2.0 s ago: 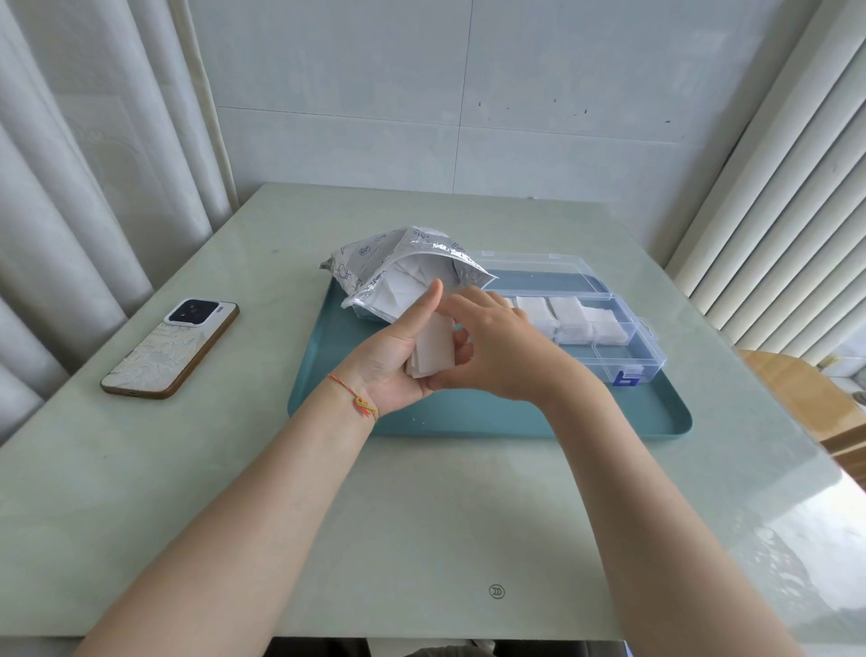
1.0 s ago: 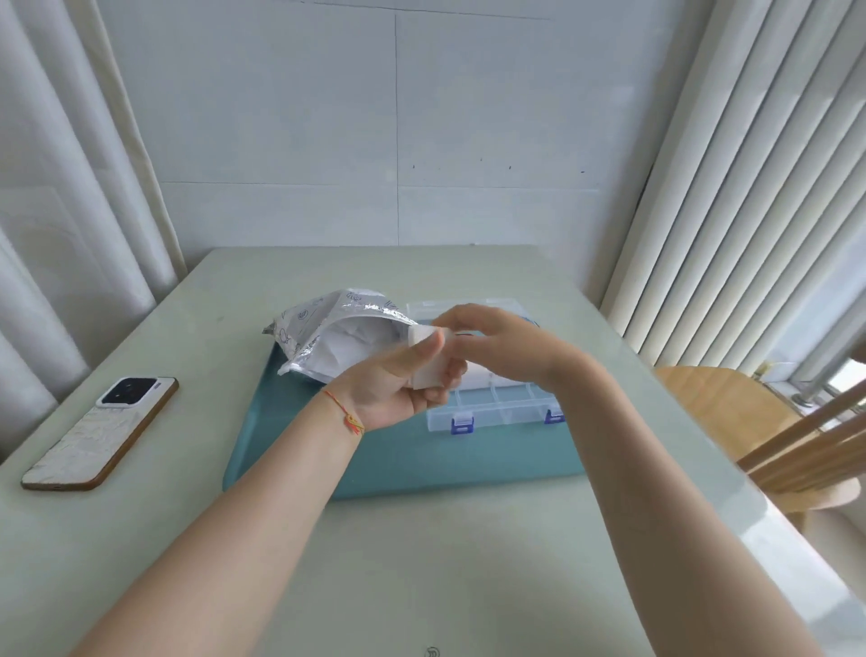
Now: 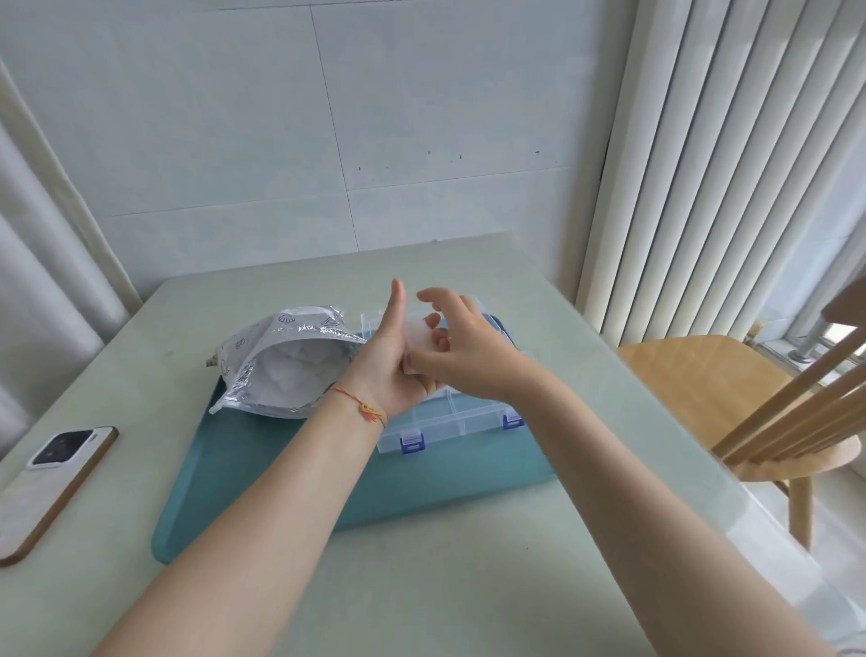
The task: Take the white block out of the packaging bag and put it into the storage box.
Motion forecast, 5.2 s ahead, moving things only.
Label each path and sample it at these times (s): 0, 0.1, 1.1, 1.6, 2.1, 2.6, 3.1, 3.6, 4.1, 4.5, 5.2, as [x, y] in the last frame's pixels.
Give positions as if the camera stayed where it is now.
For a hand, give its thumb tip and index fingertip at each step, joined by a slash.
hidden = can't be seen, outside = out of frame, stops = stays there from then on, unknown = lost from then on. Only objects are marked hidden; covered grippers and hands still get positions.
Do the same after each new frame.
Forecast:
silver foil packaging bag: [287, 360] [287, 360] [287, 360] [287, 360] [287, 360] [287, 360] [287, 360] [287, 360] [288, 356] [273, 346] [278, 357]
white square pads: [419, 339] [420, 339] [457, 346] [493, 323] [498, 345] [493, 349] [497, 359] stops
left hand: [401, 279]/[457, 311] [401, 277]/[458, 310] [457, 279]/[502, 313] [458, 336]/[468, 340] [463, 353]/[469, 348] [464, 352]/[474, 361] [485, 352]/[489, 365] [452, 330]/[455, 347] [233, 393]/[252, 385] [224, 384]/[241, 355] [230, 381]/[246, 379]
right hand: [405, 352]/[413, 294] [405, 352]/[413, 296] [460, 335]/[449, 322] [503, 308]/[495, 309] [500, 323]/[495, 334] [493, 336]/[487, 342] [495, 342]/[487, 335] [478, 311]/[474, 319] [325, 365]/[322, 355] [276, 379]/[280, 346] [320, 359]/[314, 363]

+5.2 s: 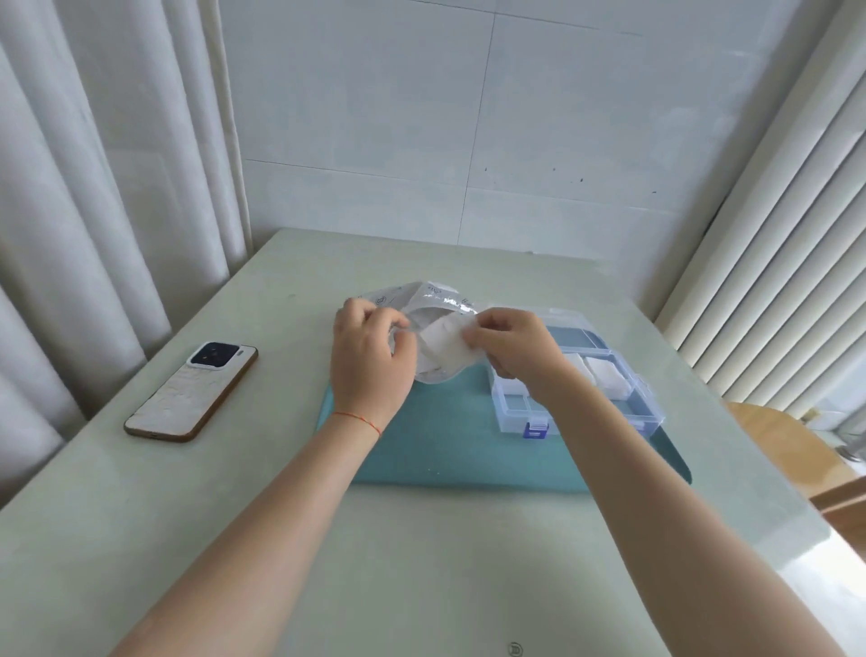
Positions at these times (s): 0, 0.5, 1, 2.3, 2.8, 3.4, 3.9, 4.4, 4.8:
silver foil packaging bag: [422, 322] [403, 327] stops
white square pads: [448, 340] [497, 349] [519, 339] [516, 351] [513, 353] [518, 338] [520, 345] [516, 367] [510, 367]
left hand: [397, 332]/[405, 335] [497, 316]/[521, 319] [512, 283]/[557, 315] [507, 301]/[554, 319] [509, 311]/[545, 321] [513, 316]/[534, 315] [507, 303]/[542, 326] [523, 321]/[550, 327] [500, 316]/[527, 325]
right hand: [474, 334]/[468, 336] [511, 338]/[525, 341] [517, 329]/[531, 333] [515, 359]/[498, 327] [513, 361]/[502, 330] [541, 312]/[534, 319] [536, 315]/[534, 317] [514, 366]/[494, 333] [513, 364]/[495, 336]

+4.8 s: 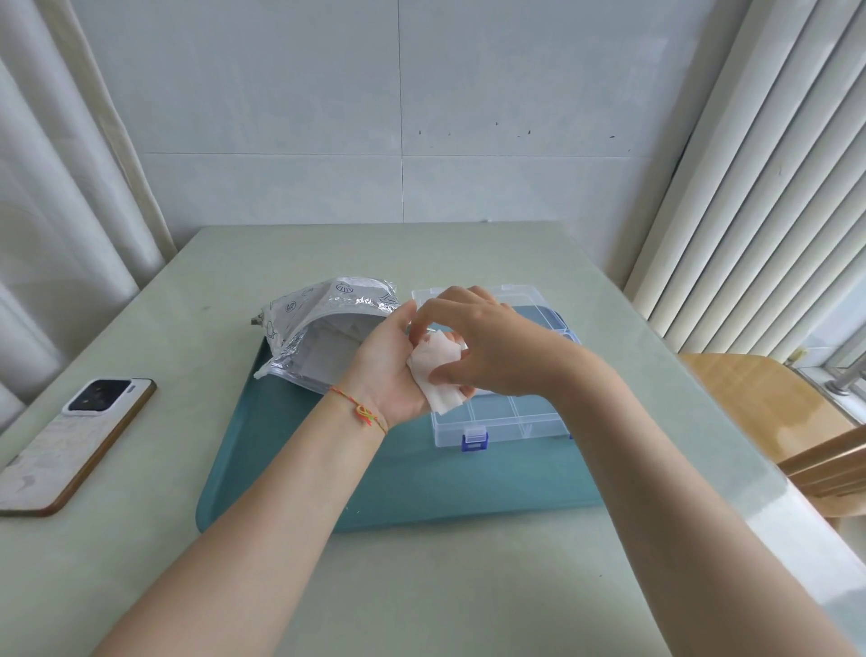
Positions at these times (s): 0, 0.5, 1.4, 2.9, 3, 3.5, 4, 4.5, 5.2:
silver foil packaging bag: [326, 331] [326, 331] [326, 331] [326, 331] [326, 331] [326, 331] [326, 331] [326, 331] [350, 315]
white square pads: [438, 371] [433, 362] [433, 347] [578, 329] [574, 341] [569, 354] [572, 367] [559, 362] [559, 362]
left hand: [426, 310]/[459, 316] [447, 313]/[458, 319] [441, 273]/[469, 310] [525, 320]/[532, 328] [525, 334]/[537, 338] [542, 355]/[546, 341] [581, 359]/[565, 357] [438, 327]/[432, 345] [292, 340]/[308, 306]
right hand: [435, 370]/[411, 340] [432, 343]/[428, 335] [429, 377]/[427, 310] [580, 302]/[567, 305] [577, 311]/[563, 313] [569, 324]/[552, 325] [565, 339]/[557, 335] [479, 305]/[484, 314] [355, 342]/[351, 322]

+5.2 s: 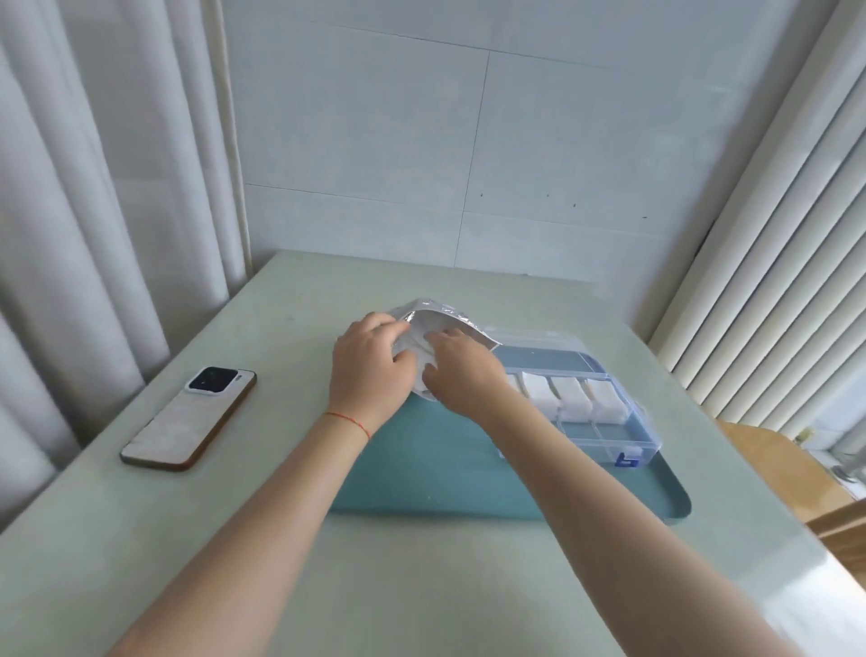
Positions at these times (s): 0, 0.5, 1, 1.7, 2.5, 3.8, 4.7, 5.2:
white square pads: hidden hidden hidden hidden [468, 374] [466, 371] [521, 373] [526, 373]
left hand: [399, 350]/[406, 325] [391, 339]/[405, 315] [397, 344]/[410, 319] [403, 349]/[413, 323] [417, 352]/[421, 369] [444, 388]/[427, 378] [534, 318]/[553, 356] [552, 313]/[569, 347]
right hand: [438, 360]/[433, 343] [437, 343]/[429, 337] [438, 365]/[443, 343] [475, 333]/[477, 331] [494, 365]/[495, 367] [485, 373]/[499, 376] [525, 389]/[518, 332] [513, 404]/[516, 346]

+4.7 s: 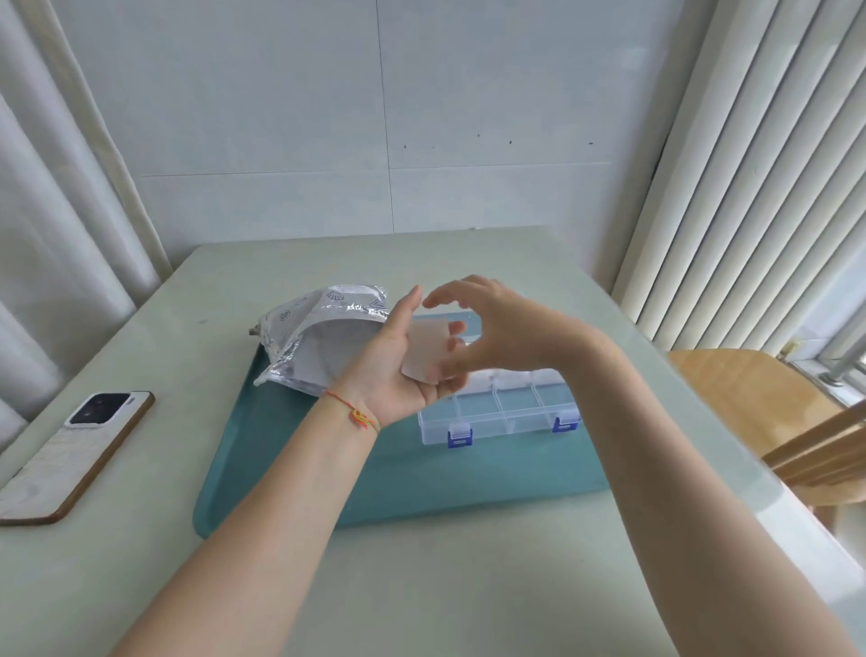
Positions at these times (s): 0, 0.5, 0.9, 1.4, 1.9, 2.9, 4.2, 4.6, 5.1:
white square pads: [426, 351] [435, 349] [430, 346] [429, 343] [425, 343] [550, 333] [551, 354] [548, 355] [543, 357]
left hand: [431, 284]/[464, 324] [451, 276]/[485, 310] [442, 283]/[479, 308] [440, 279]/[475, 308] [435, 276]/[476, 306] [510, 297]/[513, 321] [533, 331]/[521, 367] [373, 332]/[360, 361] [291, 366]/[309, 364]
right hand: [428, 369]/[420, 303] [419, 389]/[424, 319] [417, 372]/[423, 317] [413, 376]/[422, 313] [408, 372]/[424, 316] [559, 313]/[548, 318] [542, 316]/[538, 317] [414, 349]/[410, 370] [347, 361]/[357, 369]

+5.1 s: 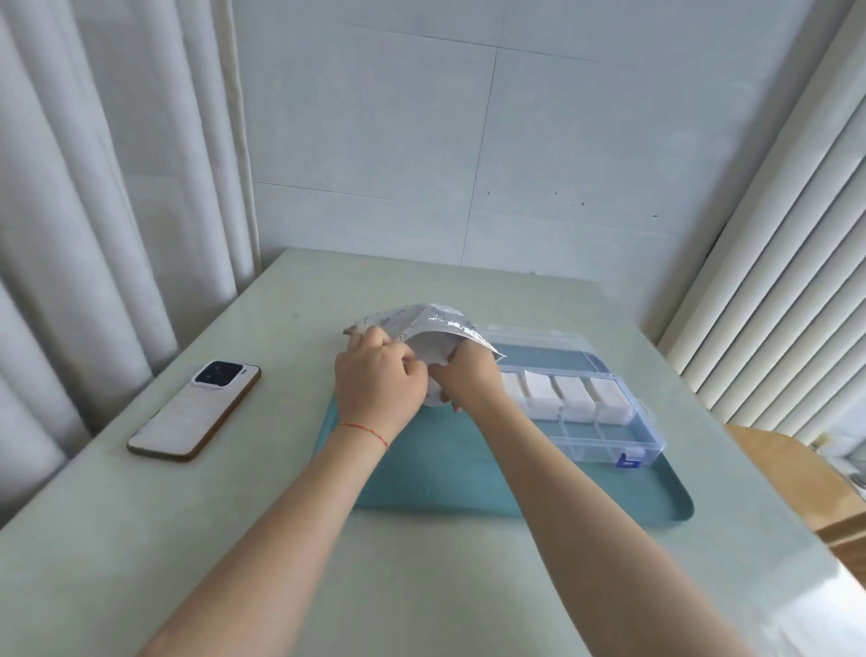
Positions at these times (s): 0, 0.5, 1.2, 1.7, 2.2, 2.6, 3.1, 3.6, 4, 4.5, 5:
white square pads: hidden hidden [507, 382] [500, 381] [484, 382] [485, 385] [483, 380] [485, 376] [488, 379] [494, 396] [516, 385]
left hand: [404, 364]/[409, 366] [407, 361]/[405, 382] [479, 363]/[486, 372] [468, 378]/[491, 373] [467, 362]/[487, 361] [461, 361]/[481, 361] [458, 352]/[494, 359] [466, 356]/[479, 352] [472, 360]/[498, 362] [487, 342]/[528, 381] [528, 317]/[560, 360]
right hand: [438, 370]/[446, 379] [446, 375]/[456, 374] [527, 386]/[541, 384] [520, 378]/[528, 384] [500, 388]/[510, 386] [505, 393]/[516, 394] [499, 388]/[506, 394] [510, 380]/[517, 382] [509, 383]/[517, 386] [507, 385]/[511, 391] [500, 413]/[510, 358]

